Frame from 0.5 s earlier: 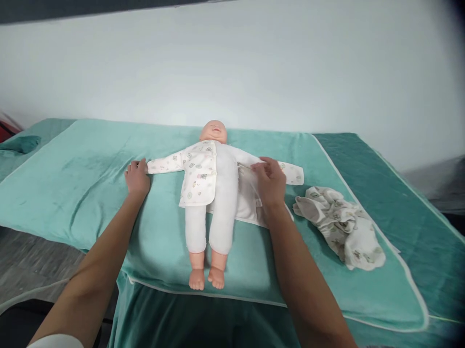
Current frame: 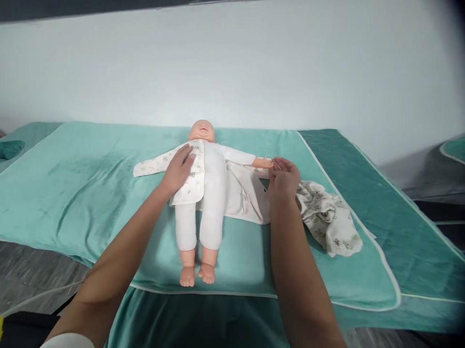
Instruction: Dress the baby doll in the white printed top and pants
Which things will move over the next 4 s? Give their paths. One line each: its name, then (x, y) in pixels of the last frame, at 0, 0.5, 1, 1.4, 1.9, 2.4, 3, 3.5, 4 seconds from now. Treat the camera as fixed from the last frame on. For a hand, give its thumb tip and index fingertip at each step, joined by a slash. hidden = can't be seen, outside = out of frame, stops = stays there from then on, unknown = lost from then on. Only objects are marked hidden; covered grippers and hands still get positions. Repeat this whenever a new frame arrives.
white printed baby top: (225, 182) (230, 184) (236, 187) (235, 184) (236, 182) (218, 165) (213, 167) stops
left hand: (193, 156)/(195, 150) (234, 159)/(238, 149) (234, 153)/(245, 149) (230, 158)/(237, 158) (239, 154)/(240, 149) (206, 140)/(209, 138) (213, 147)/(210, 141) (203, 141)/(206, 139) (201, 141)/(203, 136)

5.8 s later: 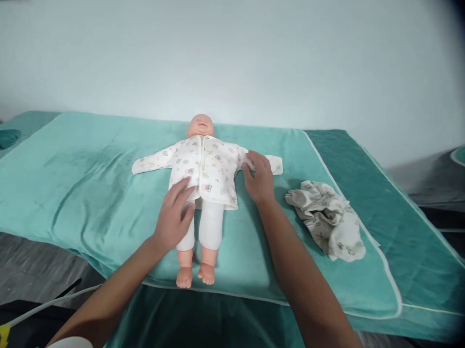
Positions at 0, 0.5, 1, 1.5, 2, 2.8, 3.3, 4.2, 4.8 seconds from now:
baby doll: (201, 175) (201, 175) (201, 175) (199, 174) (206, 159) (203, 163) stops
white printed baby top: (205, 168) (201, 169) (200, 170) (202, 170) (207, 155) (208, 152) (233, 153) (240, 156) (240, 156)
left hand: (194, 205)/(201, 187) (175, 204)/(181, 192) (162, 203)/(162, 202) (177, 169)/(180, 165) (188, 154)/(189, 147) (196, 180)/(194, 163) (162, 158)/(162, 160) (177, 179)/(182, 183) (175, 178)/(182, 177)
right hand: (245, 164)/(243, 156) (216, 206)/(225, 204) (225, 198)/(229, 203) (230, 168)/(230, 171) (231, 152)/(220, 155) (214, 184)/(218, 171) (250, 164)/(251, 165) (235, 193)/(229, 187) (277, 208)/(282, 194)

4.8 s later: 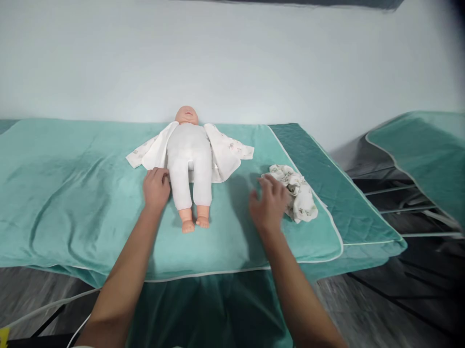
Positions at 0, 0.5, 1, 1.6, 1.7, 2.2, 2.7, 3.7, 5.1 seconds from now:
white printed baby pants: (294, 191) (246, 194) (210, 188) (163, 178) (174, 175) (206, 197) (182, 198) (162, 208) (176, 195)
left hand: (163, 177)/(170, 175) (193, 189)/(196, 181) (203, 203)/(207, 177) (148, 128)/(150, 113) (133, 117)/(129, 95) (213, 175)/(203, 149) (197, 169)/(180, 159) (168, 152)/(180, 157) (169, 182)/(179, 162)
right hand: (255, 190)/(257, 179) (254, 176)/(254, 172) (214, 150)/(219, 149) (182, 193)/(194, 189) (197, 154)/(214, 167) (209, 79)/(204, 94) (196, 102)/(211, 124) (163, 178)/(173, 176) (186, 154)/(175, 154)

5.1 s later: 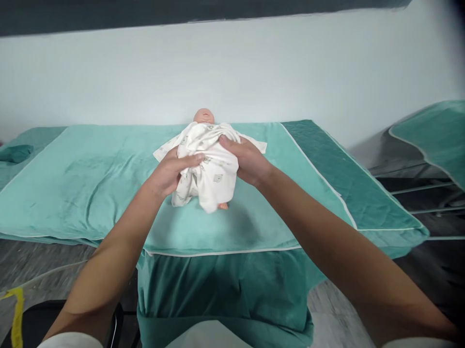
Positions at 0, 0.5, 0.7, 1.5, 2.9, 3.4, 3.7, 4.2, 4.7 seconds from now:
white printed baby pants: (209, 168) (213, 170) (212, 172) (220, 213) (218, 179) (209, 177) (208, 182) stops
left hand: (205, 157)/(208, 147) (211, 157)/(215, 156) (214, 163)/(214, 157) (229, 198)/(229, 196) (220, 165)/(218, 163) (216, 156)/(211, 155) (219, 157)/(213, 163) (214, 153)/(210, 157) (211, 158)/(209, 160)
right hand: (217, 138)/(204, 142) (225, 134)/(209, 141) (226, 142)/(214, 145) (229, 203)/(224, 200) (235, 165)/(231, 164) (226, 162)/(224, 154) (214, 160)/(222, 161) (212, 158)/(213, 159) (206, 169)/(206, 166)

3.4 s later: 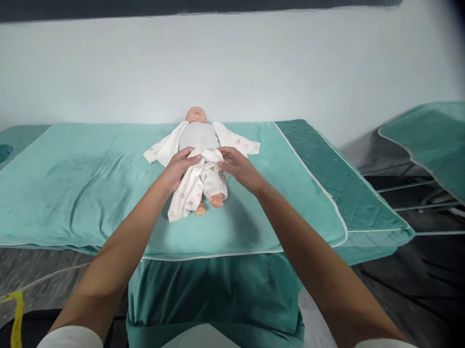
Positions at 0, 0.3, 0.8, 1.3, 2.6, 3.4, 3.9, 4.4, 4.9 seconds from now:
white printed baby pants: (199, 181) (198, 185) (197, 182) (195, 185) (199, 191) (209, 212) (202, 213) stops
left hand: (206, 158)/(201, 157) (209, 160)/(203, 166) (204, 156)/(200, 159) (201, 161)/(200, 162) (197, 173)/(199, 176) (200, 208)/(199, 201) (188, 219)/(192, 223) (181, 223)/(184, 219) (181, 211)/(186, 210)
right hand: (216, 165)/(216, 155) (204, 163)/(212, 163) (202, 160)/(204, 161) (196, 172)/(197, 169) (192, 178)/(193, 173) (197, 194)/(199, 193) (195, 200)/(199, 198) stops

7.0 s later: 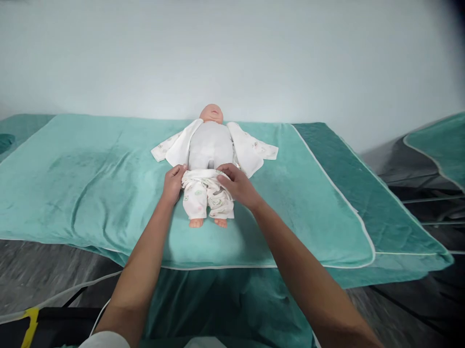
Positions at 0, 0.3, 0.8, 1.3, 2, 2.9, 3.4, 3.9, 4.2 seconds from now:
white printed baby pants: (207, 193) (209, 195) (208, 195) (208, 195) (214, 191) (207, 183) (207, 184) (211, 183) (212, 183)
left hand: (186, 165)/(187, 175) (184, 166)/(185, 165) (170, 153)/(168, 156) (170, 159)/(168, 158) (201, 179)/(203, 174) (189, 148)/(185, 153) (192, 150)/(187, 159) unknown
right hand: (216, 174)/(216, 174) (226, 182)/(227, 183) (228, 182)/(228, 184) (227, 186)/(227, 187) (228, 162)/(231, 163) (225, 171)/(227, 175) (225, 173)/(230, 172) (234, 152)/(237, 155) (230, 156)/(234, 157)

